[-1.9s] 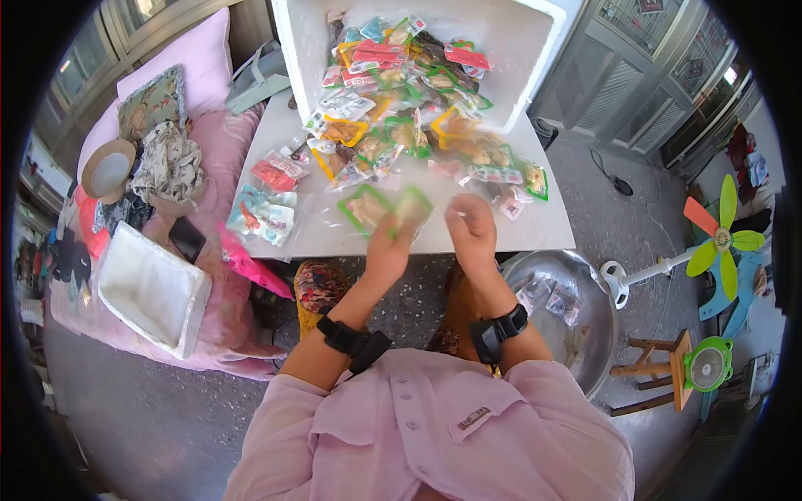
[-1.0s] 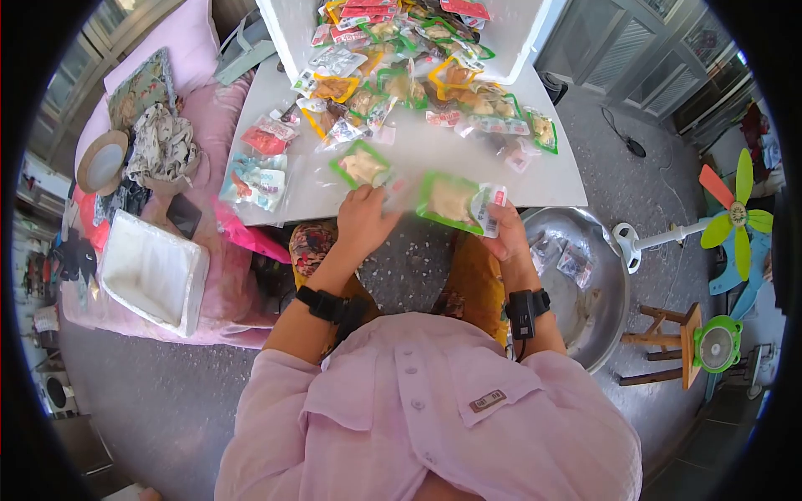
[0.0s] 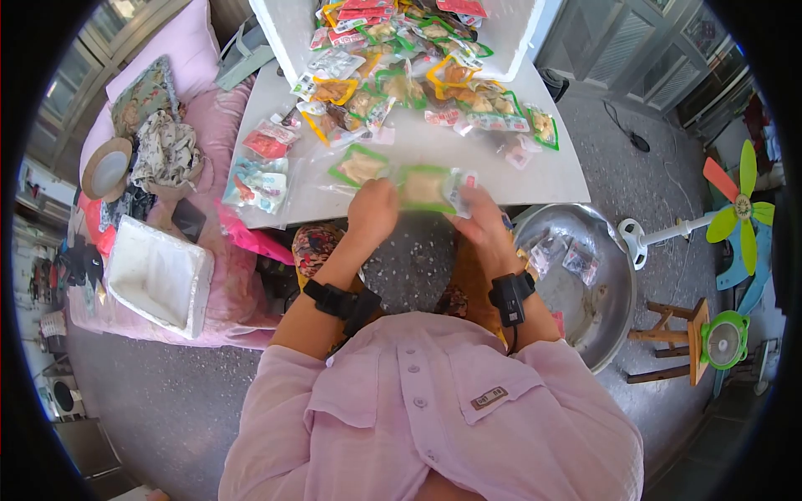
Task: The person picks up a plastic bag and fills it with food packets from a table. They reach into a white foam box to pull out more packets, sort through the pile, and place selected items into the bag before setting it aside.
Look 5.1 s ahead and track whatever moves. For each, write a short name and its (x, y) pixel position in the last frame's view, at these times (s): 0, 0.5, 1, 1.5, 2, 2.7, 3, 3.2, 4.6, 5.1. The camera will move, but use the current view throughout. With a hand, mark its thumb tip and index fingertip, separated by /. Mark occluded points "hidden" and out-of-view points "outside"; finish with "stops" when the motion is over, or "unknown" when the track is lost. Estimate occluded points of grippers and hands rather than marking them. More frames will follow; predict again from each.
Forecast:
green-edged packet of pale food: (434, 189) (384, 177) (357, 175) (347, 179) (349, 176) (352, 175) stops
green snack packet with white label: (403, 89) (403, 89) (403, 89) (399, 84) (411, 114) (422, 137) stops
green snack packet with white label: (365, 105) (365, 105) (365, 105) (365, 105) (365, 105) (359, 122) stops
left hand: (393, 193)/(389, 194) (405, 197)/(400, 197) (402, 200)/(398, 200) (406, 204)/(399, 182) stops
right hand: (461, 188)/(453, 176) (424, 176)/(423, 177) (412, 179)/(412, 185) (401, 88)/(415, 80) (432, 132)/(421, 124) (368, 133)/(374, 119) (434, 109)/(437, 102) (452, 101)/(457, 91) (481, 124)/(481, 123) (480, 136)/(485, 131)

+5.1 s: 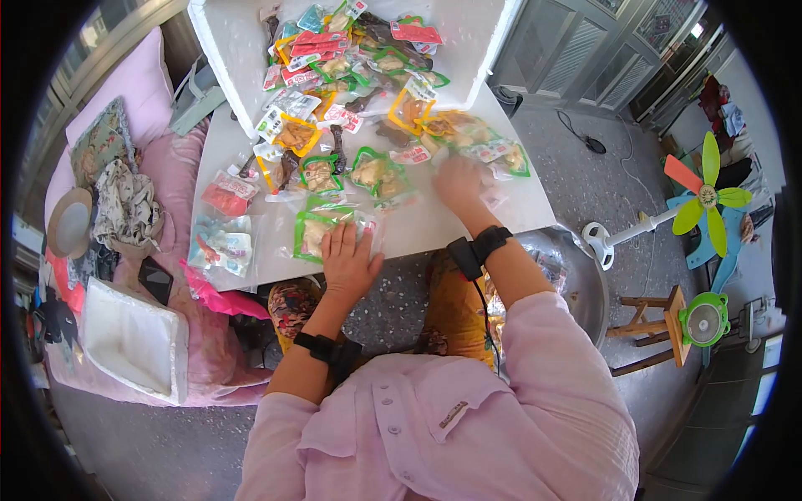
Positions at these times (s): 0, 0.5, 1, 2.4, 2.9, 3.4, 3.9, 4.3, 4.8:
clear zip plastic bag: (328, 233) (327, 235) (327, 235) (331, 242) (332, 241) (327, 237) (330, 243) (323, 247) (314, 250)
green-edged packet of pale food: (330, 208) (329, 208) (331, 210) (336, 216) (336, 216) (337, 214) (337, 222) (329, 226) (328, 230)
green-edged packet of pale food: hidden (450, 154) (438, 174) (425, 275) (444, 256) (427, 254) (396, 251) (327, 243) (313, 249)
left hand: (378, 256)/(369, 231) (377, 255)/(368, 234) (380, 257)/(369, 233) (392, 287)/(389, 281) (393, 265)/(383, 252) (372, 257)/(365, 257) (373, 264)/(368, 266) (369, 275)/(365, 276) (365, 293)/(359, 283)
right hand: (443, 174)/(448, 168) (445, 172)/(446, 172) (475, 163)/(470, 165) (480, 276)/(470, 262) (468, 268)/(464, 258) (452, 264)/(449, 253) (418, 259)/(412, 248) (366, 247)/(359, 243) (353, 258)/(352, 263)

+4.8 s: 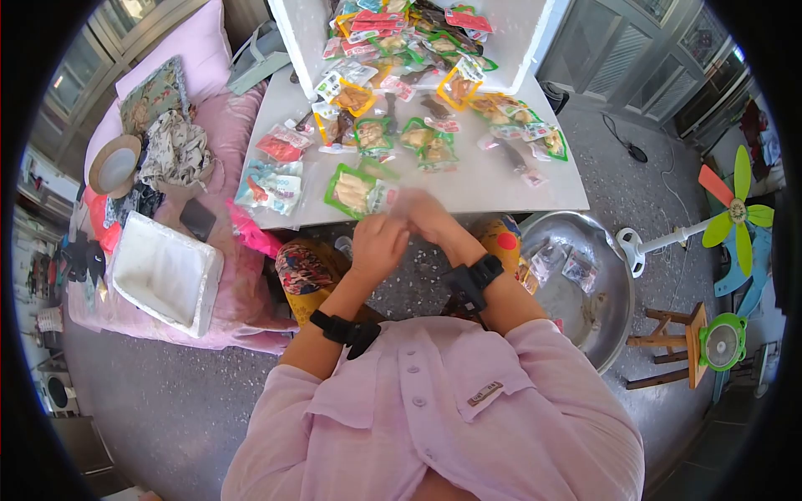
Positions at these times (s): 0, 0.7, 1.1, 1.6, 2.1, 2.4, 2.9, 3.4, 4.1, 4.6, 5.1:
clear zip plastic bag: (361, 192) (364, 193) (381, 213) (402, 237) (488, 261) (568, 268) (546, 343) (579, 324) stops
green-edged packet of pale food: (360, 193) (360, 192) (385, 222) (399, 244) (478, 264) (562, 268) (543, 346) (579, 323) stops
left hand: (402, 237)/(399, 226) (379, 228)/(381, 217) (345, 175)/(359, 173) (373, 209)/(382, 206) (429, 232)/(439, 232) (415, 253)/(420, 254) (395, 284)/(395, 286) (394, 287)/(394, 286) (359, 271)/(361, 271) (194, 262)/(185, 258) (184, 280)/(185, 283)
right hand: (396, 202)/(394, 208) (423, 181)/(425, 170) (417, 181)/(413, 161) (451, 232)/(453, 219) (525, 257)/(526, 253) (588, 280)/(586, 283) (569, 337)/(568, 338) (568, 355)/(568, 353) (502, 247)/(503, 239) (469, 250)/(469, 243) (466, 249)/(467, 241)

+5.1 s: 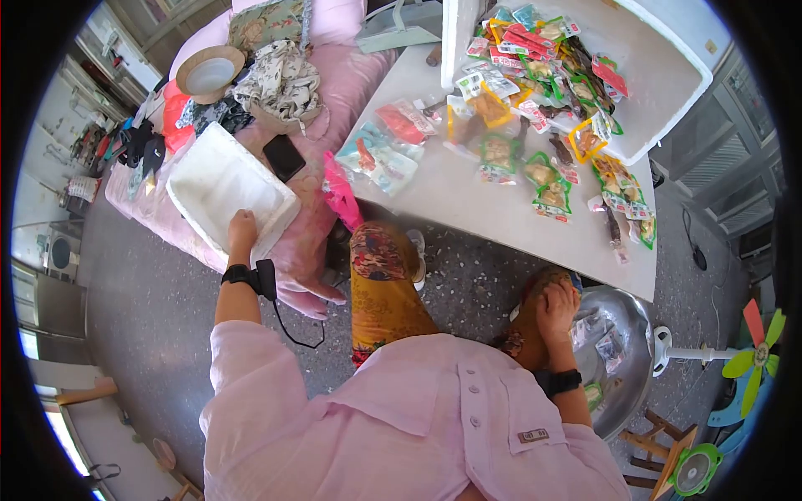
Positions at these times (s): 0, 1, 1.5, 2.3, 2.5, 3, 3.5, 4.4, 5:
clear zip plastic bag: hidden (438, 269) (462, 277) (477, 224) (478, 225) (480, 226) (480, 233) (474, 230) (488, 229)
left hand: (248, 213)/(247, 216) (427, 240)/(435, 242) (428, 255)/(443, 256) (513, 255)/(510, 242) (513, 252)/(507, 244) (509, 245)/(504, 242) (508, 248)/(505, 247) (508, 258)/(498, 256) (501, 254)/(498, 256)
right hand: (544, 297)/(548, 291) (512, 279)/(511, 268) (507, 279)/(492, 275) (521, 242)/(516, 239) (524, 242)/(517, 241) (525, 241)/(517, 241) (525, 243)/(515, 246) (515, 254)/(508, 248) (512, 249)/(505, 252)

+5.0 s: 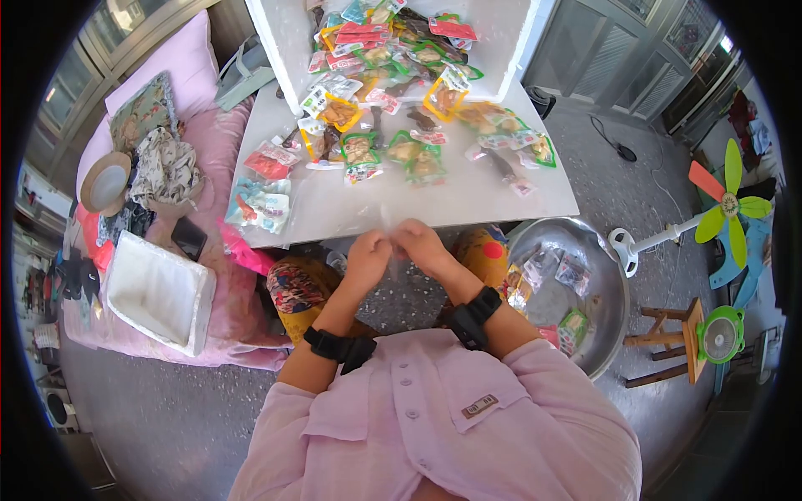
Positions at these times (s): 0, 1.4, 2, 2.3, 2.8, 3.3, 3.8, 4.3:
clear zip plastic bag: (363, 225) (339, 196) (344, 199) (356, 204) (365, 202) (361, 196) (359, 196) (356, 210)
green snack packet with white label: (424, 163) (424, 163) (458, 198) (445, 218) (426, 212) (369, 193) (364, 193) (357, 213)
left hand: (385, 242)/(384, 244) (374, 212)/(370, 212) (387, 209)/(383, 211) (401, 215)/(397, 216) (407, 212)/(401, 214) (409, 208)/(404, 207) (405, 211)/(402, 206) (397, 212)/(394, 212)
right hand: (394, 232)/(390, 238) (458, 181)/(462, 175) (474, 189)/(471, 184) (466, 203)/(460, 201) (440, 200)/(431, 192) (398, 197)/(388, 193) (393, 196)/(381, 199) (425, 181)/(424, 184)

